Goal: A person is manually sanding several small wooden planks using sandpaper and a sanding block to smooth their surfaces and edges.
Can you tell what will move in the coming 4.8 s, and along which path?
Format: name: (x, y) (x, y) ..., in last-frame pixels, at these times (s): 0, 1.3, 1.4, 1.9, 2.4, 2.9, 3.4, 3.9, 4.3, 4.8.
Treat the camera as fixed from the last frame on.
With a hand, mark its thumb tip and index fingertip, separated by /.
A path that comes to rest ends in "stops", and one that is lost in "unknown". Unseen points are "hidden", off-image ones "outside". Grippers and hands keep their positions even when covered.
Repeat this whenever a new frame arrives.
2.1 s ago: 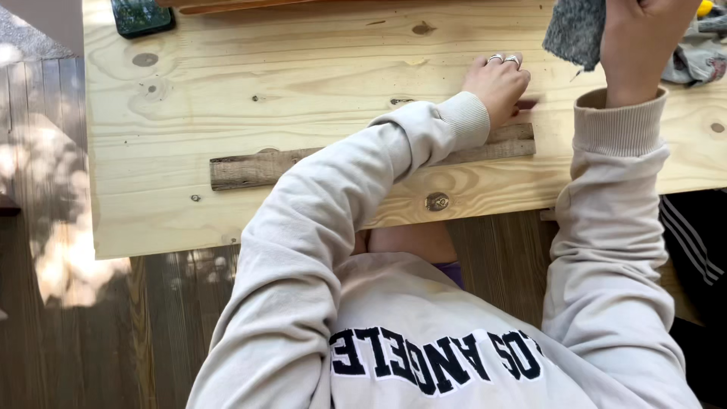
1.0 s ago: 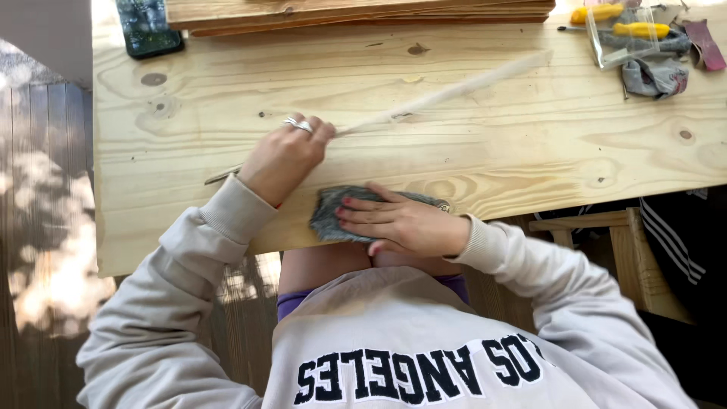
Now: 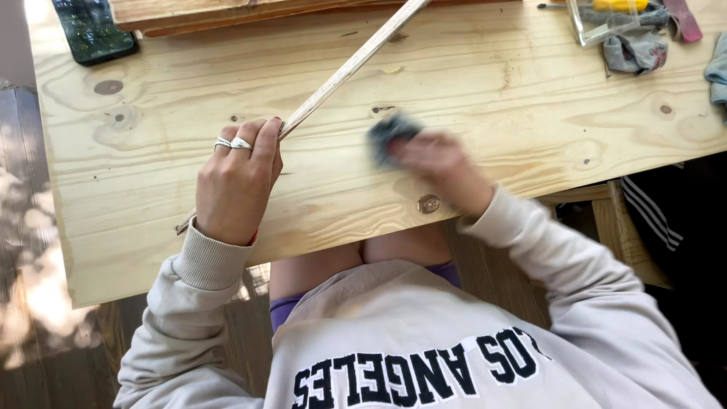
narrow wooden plank: (329, 86) (428, 152) (427, 154) (365, 157) (362, 156) (366, 160) (367, 168) (378, 167) (388, 99) outside
dark gray knitted cloth: (392, 139) (339, 30) (382, 20) (506, 39) stops
small purple sandpaper piece: hidden hidden hidden hidden (335, 162) (346, 164) (399, 161) (438, 172) (445, 102) (417, 62)
left hand: (268, 141)/(274, 125) (325, 168)/(333, 156) (322, 169)/(331, 156) (319, 165)/(331, 149) (342, 182)/(333, 152) (330, 173)/(323, 144) (298, 193)/(288, 175) (249, 191)/(241, 196) (249, 122)/(259, 123) outside
right hand: (420, 169)/(395, 158) (370, 50)/(336, 44) (408, 40)/(373, 27) (546, 26)/(520, 7) (469, 147)/(464, 128) (365, 177)/(357, 142) (406, 158)/(401, 153) (454, 157)/(448, 163) (456, 86)/(461, 86) (430, 50)/(425, 51)

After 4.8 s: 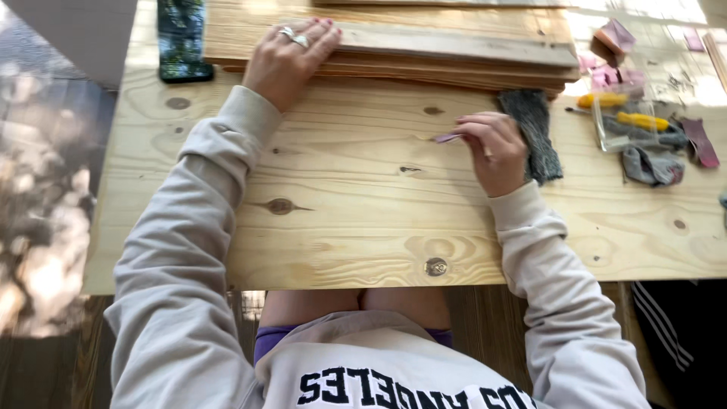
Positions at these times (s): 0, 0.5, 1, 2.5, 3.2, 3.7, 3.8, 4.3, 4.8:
narrow wooden plank: (426, 43) (436, 34) (449, 28) (470, 40) (470, 40) (470, 40) (470, 40) hidden hidden
wider wooden plank: hidden hidden outside outside (420, 208) (411, 205) stops
small purple sandpaper piece: (448, 139) (414, 168) (413, 178) (422, 184) (502, 213) (484, 211) (482, 205) (418, 209) (431, 180)
left hand: (320, 43)/(339, 32) (317, 42)/(337, 29) (321, 35)/(341, 12) outside (327, 222)/(335, 210) (415, 283)/(395, 219) (410, 293)/(397, 221) (397, 250)/(397, 220) (387, 246)/(398, 219)
right hand: (461, 131)/(457, 131) (430, 159)/(421, 157) (431, 168)/(418, 166) (438, 180)/(427, 176) (511, 217)/(512, 213) (483, 222)/(480, 214) (482, 218)/(477, 212) (429, 224)/(421, 221) (430, 202)/(422, 201)

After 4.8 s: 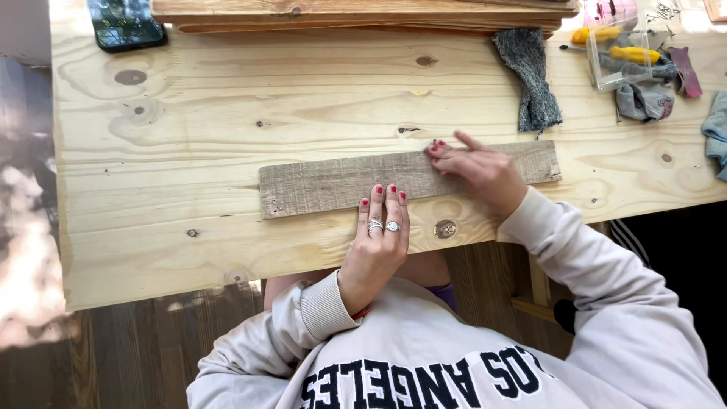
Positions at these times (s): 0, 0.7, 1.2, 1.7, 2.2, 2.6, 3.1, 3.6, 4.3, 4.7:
small purple sandpaper piece: (434, 149) (412, 183) (415, 182) (416, 183) (465, 153) (457, 183) (480, 141) (448, 142) (415, 147) (403, 148)
left hand: (393, 223)/(400, 193) (393, 222)/(403, 194) (395, 222)/(404, 196) (393, 225)/(406, 196) (393, 229)/(409, 193) (394, 232)/(410, 194) (391, 227)/(407, 192) (429, 212)/(437, 186) stops
right hand: (435, 172)/(425, 172) (424, 193)/(415, 194) (431, 190)/(425, 193) (436, 194)/(426, 196) (471, 173)/(459, 174) (478, 188)/(465, 197) (487, 158)/(477, 157) (443, 141)/(441, 136) (412, 146)/(409, 141) (401, 147)/(398, 142)

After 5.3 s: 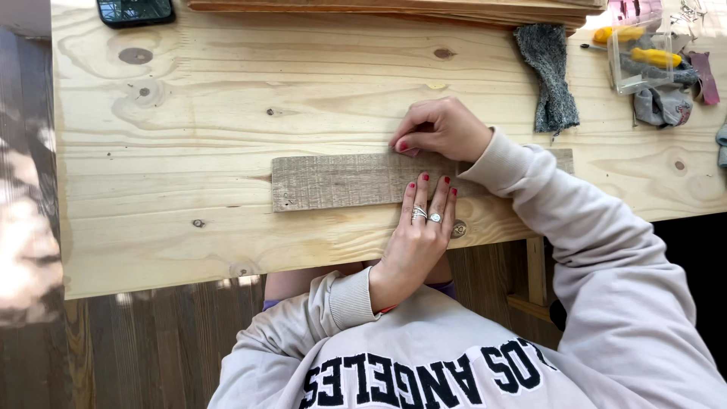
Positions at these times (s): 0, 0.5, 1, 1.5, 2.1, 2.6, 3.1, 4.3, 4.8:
small purple sandpaper piece: (403, 149) (421, 145) (412, 151) (390, 150) (363, 148) (377, 134) (385, 141) (393, 152) (381, 156)
left hand: (446, 216)/(454, 192) (446, 216)/(456, 191) (446, 216)/(457, 193) (448, 218)/(459, 194) (410, 222)/(429, 199) stops
right hand: (398, 148)/(397, 143) (408, 147)/(408, 143) (405, 148)/(405, 146) (387, 149)/(387, 144) (367, 150)/(366, 150) (379, 140)/(378, 140) (391, 156)/(387, 152) (401, 155)/(398, 151) (383, 160)/(384, 162)

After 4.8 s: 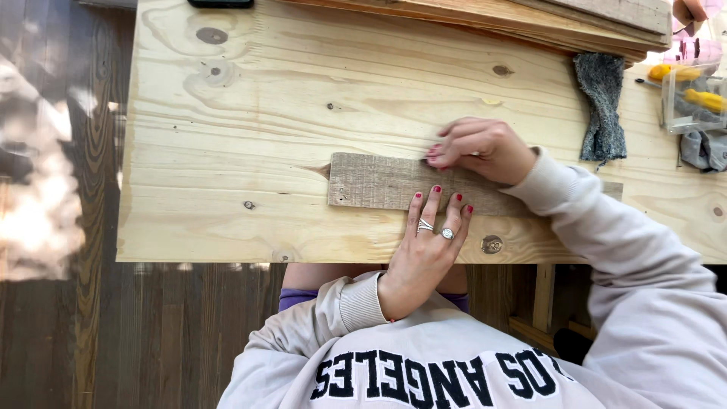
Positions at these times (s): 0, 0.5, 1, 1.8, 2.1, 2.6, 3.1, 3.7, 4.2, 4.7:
small purple sandpaper piece: (432, 161) (409, 160) (408, 157) (376, 156) (363, 153) (384, 154) (346, 156) (463, 145) (520, 184) (537, 178)
right hand: (433, 165)/(433, 168) (416, 164)/(414, 164) (411, 159)/(409, 161) (386, 158)/(385, 161) (377, 157)/(377, 162) (383, 157)/(389, 162) (354, 162)/(360, 167) (467, 145)/(463, 140) (528, 174)/(536, 148) (535, 188)/(544, 190)

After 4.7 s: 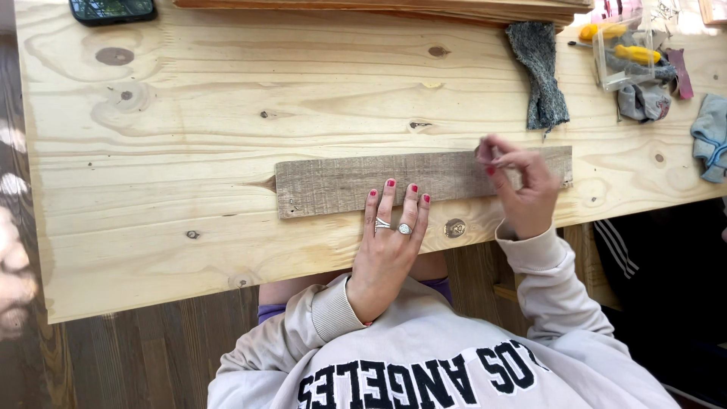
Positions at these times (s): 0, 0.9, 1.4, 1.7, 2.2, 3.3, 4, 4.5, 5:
small purple sandpaper piece: (485, 152) (485, 149) (471, 150) (493, 154) (440, 181) (504, 174) (517, 184) (454, 202) (525, 166)
right hand: (485, 162)/(493, 163) (501, 154)/(482, 151) (480, 155)/(458, 154) (495, 163)/(478, 161) (464, 185)/(443, 186) (506, 185)/(488, 185) (518, 192)/(499, 190) (482, 207)/(459, 202) (529, 171)/(513, 173)

